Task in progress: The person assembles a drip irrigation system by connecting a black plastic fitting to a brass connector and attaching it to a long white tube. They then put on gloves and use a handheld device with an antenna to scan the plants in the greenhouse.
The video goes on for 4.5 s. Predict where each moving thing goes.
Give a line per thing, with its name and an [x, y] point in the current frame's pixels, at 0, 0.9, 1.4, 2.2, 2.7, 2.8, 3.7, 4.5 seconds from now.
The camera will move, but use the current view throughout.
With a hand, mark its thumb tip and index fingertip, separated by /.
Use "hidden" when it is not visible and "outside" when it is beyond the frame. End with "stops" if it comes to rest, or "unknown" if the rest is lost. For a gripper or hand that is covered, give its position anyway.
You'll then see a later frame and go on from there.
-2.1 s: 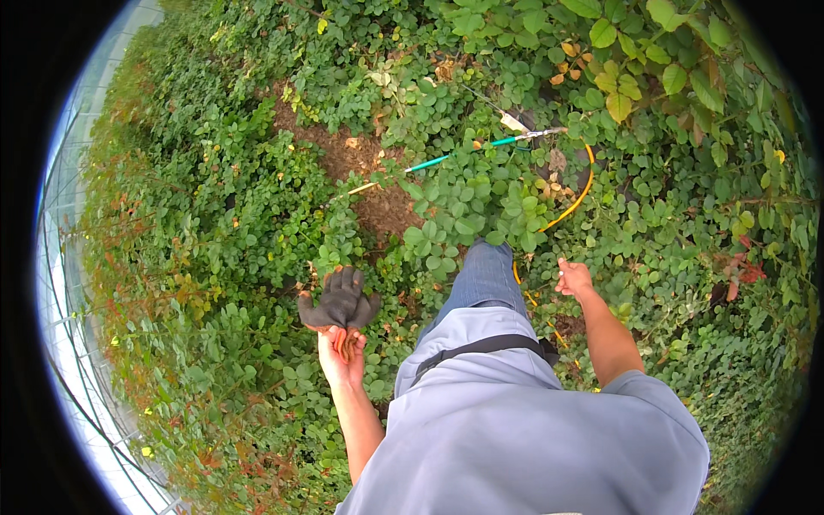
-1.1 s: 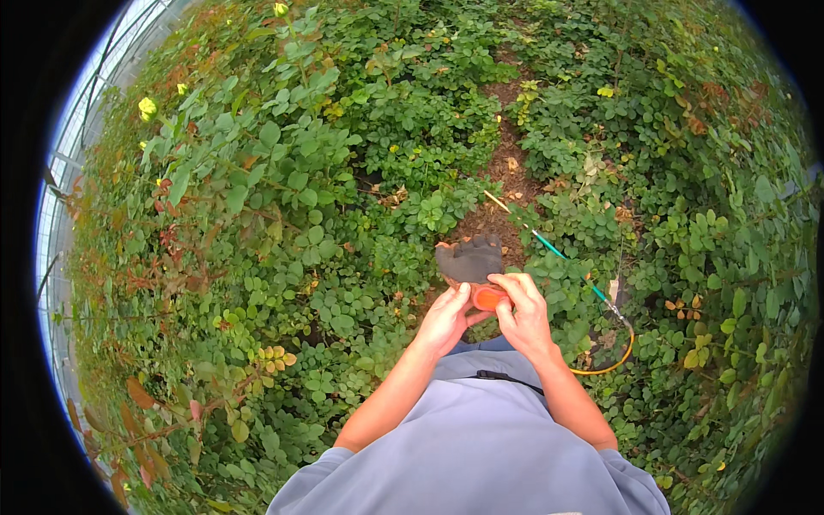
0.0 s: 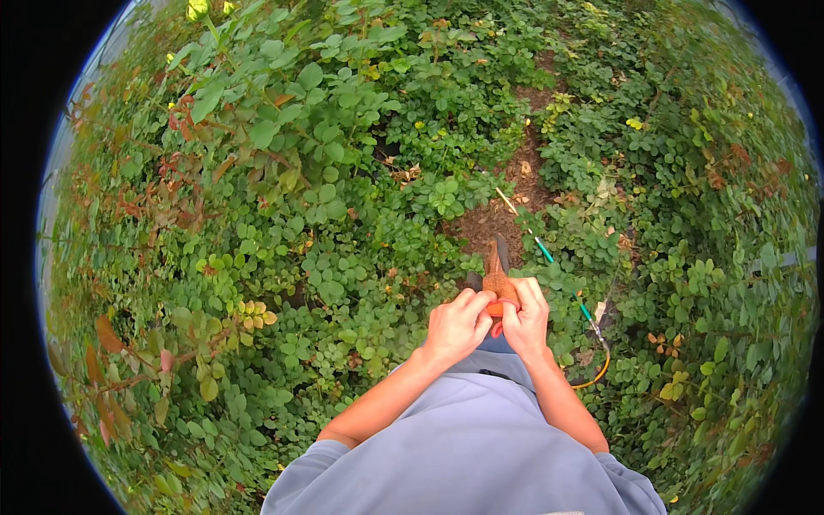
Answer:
left hand: [486, 311]/[492, 297] [453, 269]/[459, 256] [457, 259]/[470, 254] [425, 200]/[468, 189] [390, 208]/[434, 182] [388, 204]/[430, 177] [488, 303]/[490, 299] [493, 317]/[489, 313]
right hand: [509, 301]/[507, 281] [467, 301]/[473, 295] [455, 305]/[458, 302] [450, 326]/[448, 322] [437, 331]/[440, 329] [436, 330]/[439, 329] [498, 292]/[500, 266] [510, 310]/[504, 304]

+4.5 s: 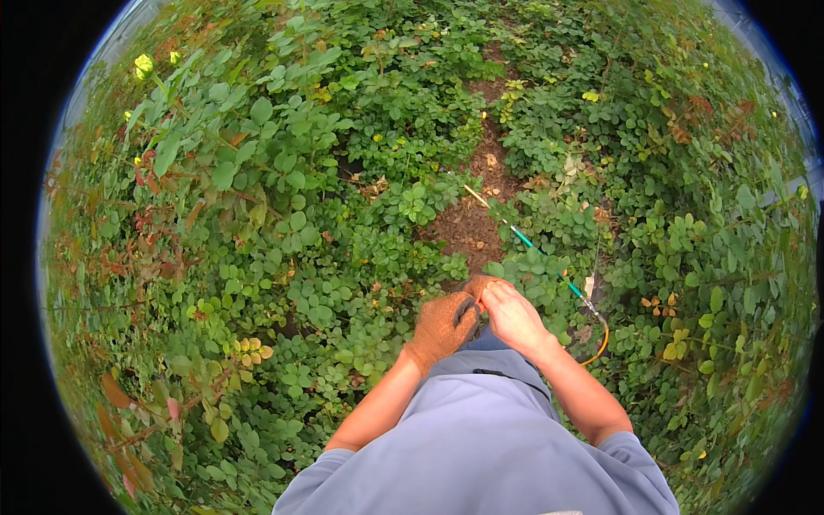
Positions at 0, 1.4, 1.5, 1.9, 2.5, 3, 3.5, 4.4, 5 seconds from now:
left hand: [476, 312]/[471, 309] [535, 355]/[530, 351] [537, 354]/[532, 350] [546, 308]/[542, 303] [560, 290]/[554, 288] [558, 248]/[557, 242] [542, 253]/[540, 245] [547, 311]/[542, 310] [527, 276]/[524, 268]
right hand: [491, 302]/[484, 297] [528, 266]/[509, 260] [521, 263]/[497, 258] [548, 253]/[526, 247] [556, 243]/[534, 237] [555, 257]/[541, 251] [530, 292]/[525, 287] [535, 263]/[503, 270] [560, 259]/[525, 253]

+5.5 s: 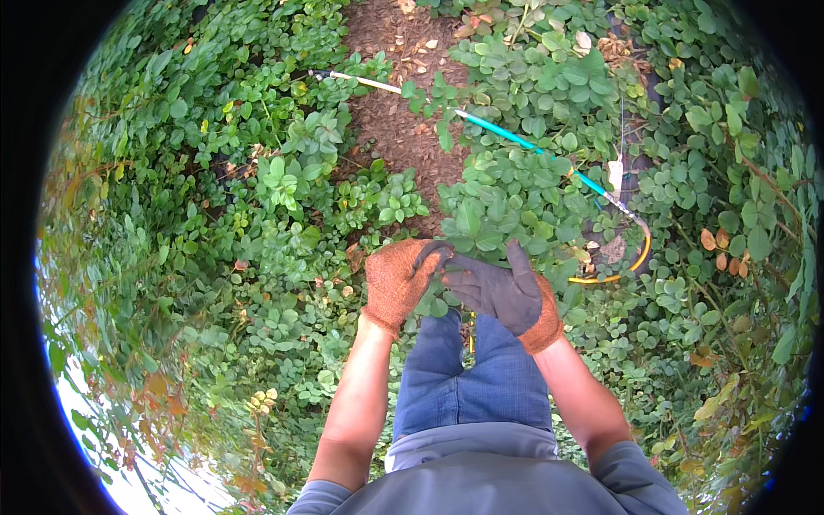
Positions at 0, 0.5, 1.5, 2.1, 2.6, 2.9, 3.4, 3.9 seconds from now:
white remote control with antenna: [615, 174] [615, 174] [615, 174] [622, 168] [628, 162] [580, 269] outside outside
left hand: [442, 253]/[440, 245] [435, 259]/[440, 252] [528, 326]/[517, 319] [555, 288]/[556, 275] [512, 274]/[511, 252] [489, 343]/[450, 250] [281, 501]/[238, 481] [251, 511]/[271, 490]
right hand: [518, 237]/[448, 259] [538, 240]/[441, 261] [521, 180]/[468, 177] [606, 157]/[623, 153] [648, 153]/[646, 148] [667, 217]/[643, 199] outside [253, 500]/[243, 450]

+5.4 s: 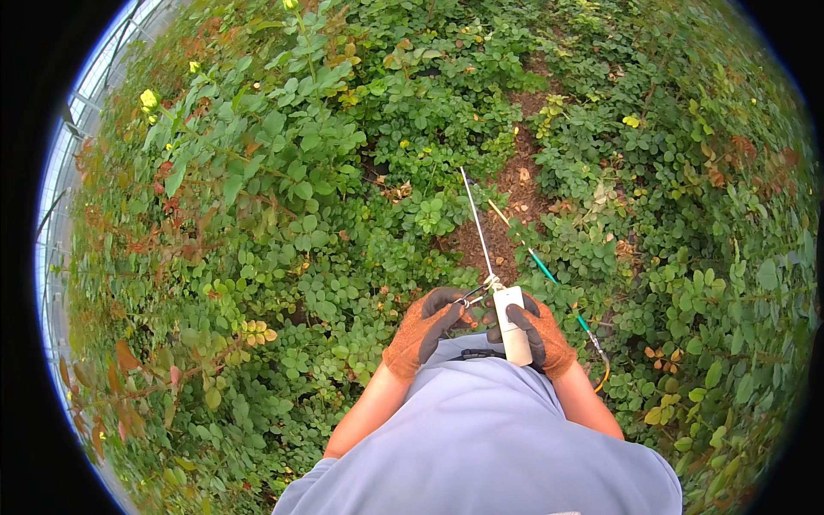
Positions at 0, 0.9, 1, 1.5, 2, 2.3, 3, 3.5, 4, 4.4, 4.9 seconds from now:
white remote control with antenna: [512, 324] [522, 318] [520, 322] [512, 343] [527, 358] [521, 351] [569, 319] [643, 349] [670, 386] [666, 420] [686, 429]
left hand: [460, 306]/[466, 298] [472, 303]/[487, 303] [472, 302]/[485, 301] [448, 229]/[464, 237] [378, 189]/[402, 201] [379, 158]/[407, 163] [586, 236]/[600, 228] [719, 288]/[717, 283] [763, 346]/[752, 349] [767, 368]/[758, 376] [777, 370]/[774, 376]
right hand: [511, 306]/[498, 300] [519, 300]/[509, 286] [517, 304]/[506, 292] [501, 324]/[495, 314] [513, 343]/[502, 332] [510, 333]/[501, 322] [571, 297]/[554, 271] [656, 326]/[651, 293] [692, 370]/[692, 336] [679, 410]/[681, 377] [671, 398]/[681, 377]

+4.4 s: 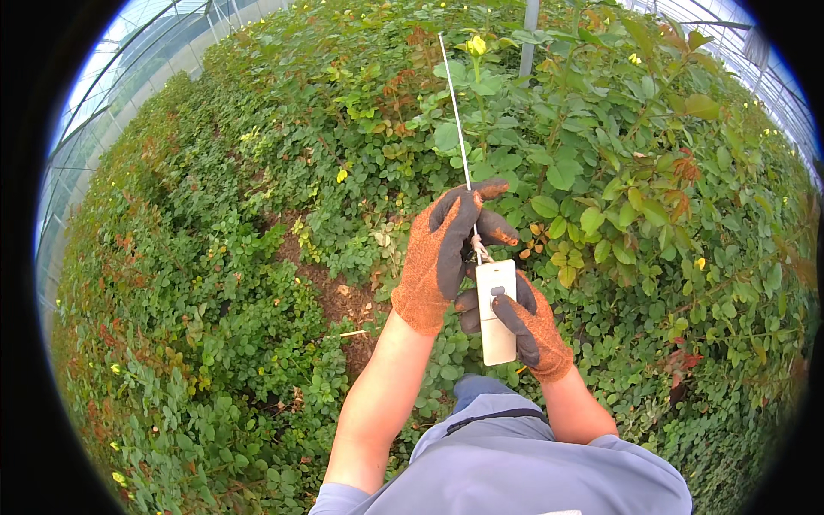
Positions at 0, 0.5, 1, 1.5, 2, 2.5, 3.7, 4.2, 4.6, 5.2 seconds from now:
white remote control with antenna: [497, 310] [518, 288] [557, 364] [777, 390] hidden hidden hidden [678, 483] [663, 482] [662, 491]
left hand: [468, 192]/[497, 190] [493, 165]/[520, 159] [598, 201]/[626, 208] [814, 337]/[809, 326] [778, 405]/[782, 386] [664, 397]/[667, 384] [602, 413]/[601, 406] [702, 463]/[719, 433] [709, 451]/[717, 435] [704, 468]/[717, 452]
right hand: [495, 293]/[482, 274] [502, 286]/[499, 264] [551, 351]/[551, 334] [788, 377]/[785, 353] unknown

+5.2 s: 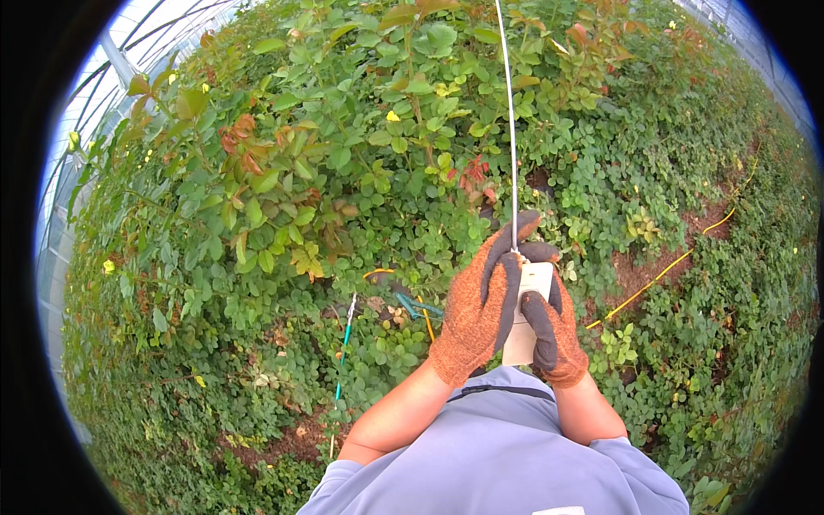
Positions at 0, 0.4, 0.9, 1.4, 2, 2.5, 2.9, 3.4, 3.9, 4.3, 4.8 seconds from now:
white remote control with antenna: [527, 310] [532, 305] [454, 301] [471, 297] [495, 309] [513, 320] [516, 323] [522, 326] [531, 324] stops
left hand: [516, 254]/[525, 215] [518, 247]/[529, 217] [406, 212]/[444, 190] [429, 216]/[460, 201] [472, 217]/[490, 208] [519, 299]/[510, 232] [520, 311]/[516, 247] [529, 313]/[524, 252] [532, 312]/[523, 254] [534, 317]/[530, 254] [544, 315]/[529, 265]
right hand: [523, 295]/[515, 263] [524, 285]/[516, 259] [484, 332]/[471, 289] [477, 314]/[463, 303] [513, 309]/[467, 313] [548, 309]/[488, 320] [545, 314]/[497, 300] [549, 323]/[505, 311] [560, 322]/[518, 332] [570, 326]/[515, 326] [568, 327]/[516, 309]

